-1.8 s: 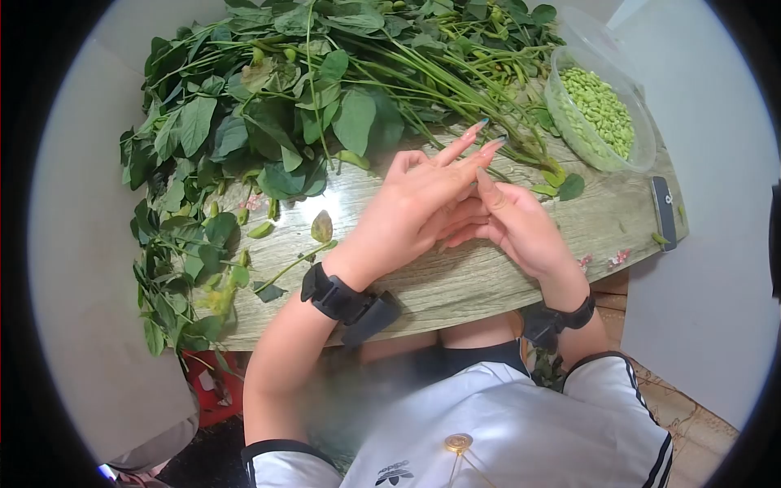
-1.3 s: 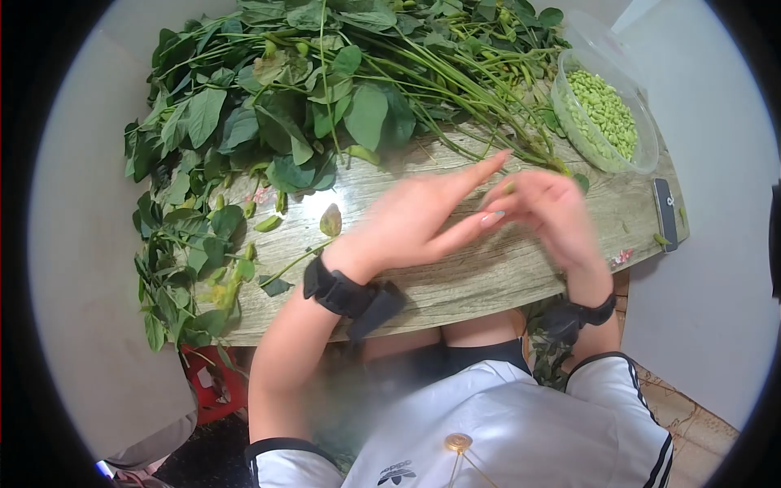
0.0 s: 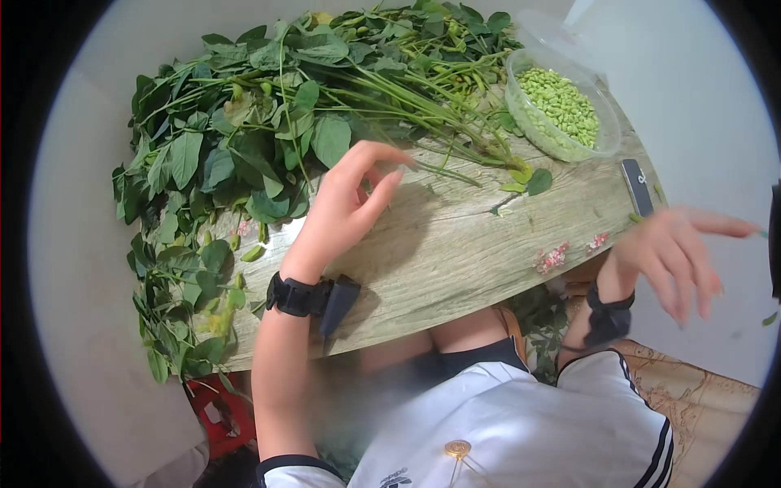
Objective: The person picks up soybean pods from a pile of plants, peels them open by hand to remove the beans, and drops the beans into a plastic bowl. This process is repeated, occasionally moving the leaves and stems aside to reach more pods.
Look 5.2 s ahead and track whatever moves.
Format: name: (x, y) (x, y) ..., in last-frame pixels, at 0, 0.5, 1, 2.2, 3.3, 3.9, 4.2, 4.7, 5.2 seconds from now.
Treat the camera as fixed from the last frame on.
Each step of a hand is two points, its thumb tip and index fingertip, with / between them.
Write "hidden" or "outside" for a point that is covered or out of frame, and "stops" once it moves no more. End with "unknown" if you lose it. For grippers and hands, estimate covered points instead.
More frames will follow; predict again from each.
green soybean pod: hidden hidden hidden hidden (426, 152) (424, 161) (418, 154) (412, 158) (411, 160)
left hand: (396, 176)/(404, 164) (404, 191)/(406, 172) (409, 187)/(416, 169) (456, 95)/(448, 128) (416, 156)/(436, 150) (411, 157)/(430, 190) (397, 154)/(416, 178) (398, 157)/(428, 166) (399, 161)/(425, 167)
right hand: (717, 249)/(735, 233) (445, 54)/(442, 47) (476, 71)/(478, 64) (464, 93)/(445, 64) (426, 158)/(411, 147) (427, 169)/(405, 117) (428, 158)/(427, 139) (429, 167)/(429, 151) (427, 171)/(429, 153)

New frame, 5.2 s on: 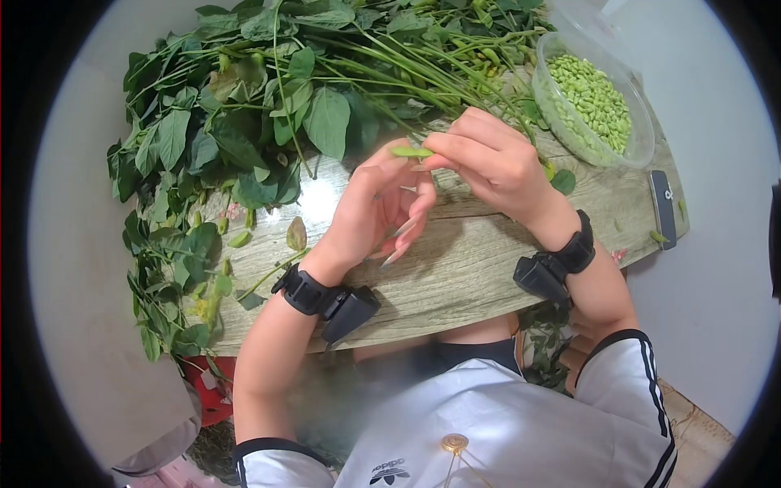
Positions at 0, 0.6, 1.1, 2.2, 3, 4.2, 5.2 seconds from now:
green soybean pod: (411, 152) (412, 154) (411, 146) (413, 147) (409, 152) (432, 133) (423, 128)
left hand: (397, 153)/(428, 161) (402, 156)/(423, 167) (404, 161)/(418, 177) (417, 154)/(425, 173) (407, 156)/(410, 173) (402, 153)/(413, 180) (408, 145)/(424, 169)
right hand: (430, 167)/(433, 146) (434, 166)/(435, 148) (421, 151)/(424, 170) (434, 132)/(429, 164) (418, 164)/(419, 161) (448, 125)/(431, 110) (438, 140)/(423, 98)

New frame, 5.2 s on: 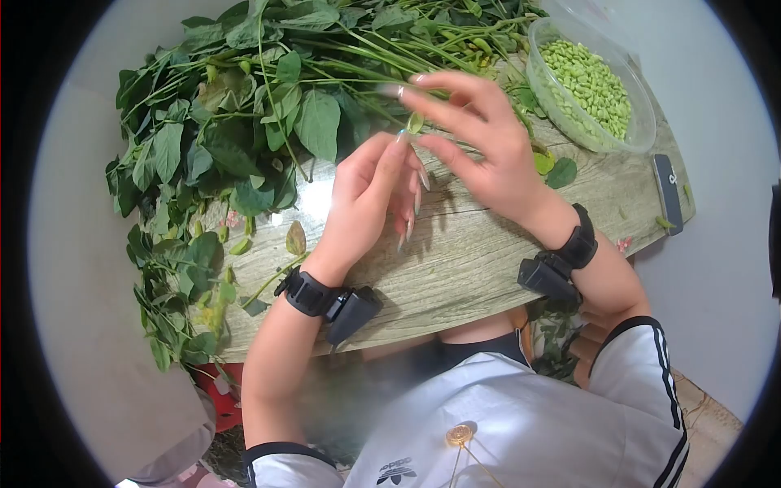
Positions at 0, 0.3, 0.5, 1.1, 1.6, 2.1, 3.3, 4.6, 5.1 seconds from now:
green soybean pod: (414, 124) (412, 136) (411, 144) (425, 138) hidden hidden hidden hidden hidden
left hand: (399, 142)/(418, 166) (399, 150)/(421, 157) (400, 150)/(425, 156) (406, 146)/(424, 182) (113, 191)/(126, 215) (277, 116)/(314, 141) (296, 117)/(334, 150) outside (345, 333)/(364, 316)
right hand: (429, 136)/(409, 94) (416, 163)/(398, 136) (420, 154)/(402, 134) (511, 62)/(507, 49) (448, 75)/(446, 60) (445, 82)/(443, 68) (440, 90)/(443, 81) (463, 98)/(480, 96) outside

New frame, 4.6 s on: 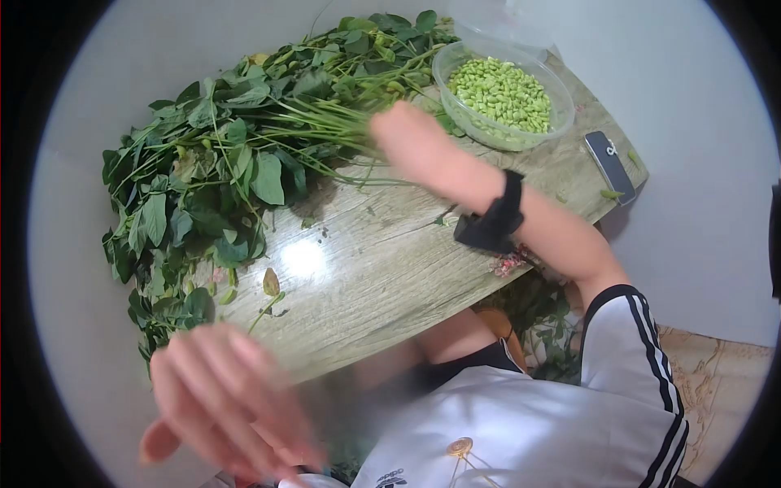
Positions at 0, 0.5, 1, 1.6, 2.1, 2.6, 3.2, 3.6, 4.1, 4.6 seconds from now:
leafy soybean sprig: hidden (357, 28) (315, 75) (357, 57) hidden hidden hidden hidden hidden hidden
soybean plant with pods and a yellowed leaf: (188, 163) (188, 163) (188, 163) (188, 163) (188, 163) (188, 163) (190, 167) (191, 169) (187, 212) (182, 268)
left hand: (190, 466)/(252, 468) (294, 324)/(311, 316) (326, 293)/(335, 295) (323, 276)/(332, 286) (321, 275)/(327, 287) (301, 243)/(322, 260) (174, 186)/(156, 174) (186, 151)/(181, 159) (190, 216)/(194, 219) (195, 292)/(204, 295)
right hand: (381, 140)/(396, 134) (381, 44)/(373, 20) (345, 86)/(340, 79) (389, 46)/(369, 53) unknown

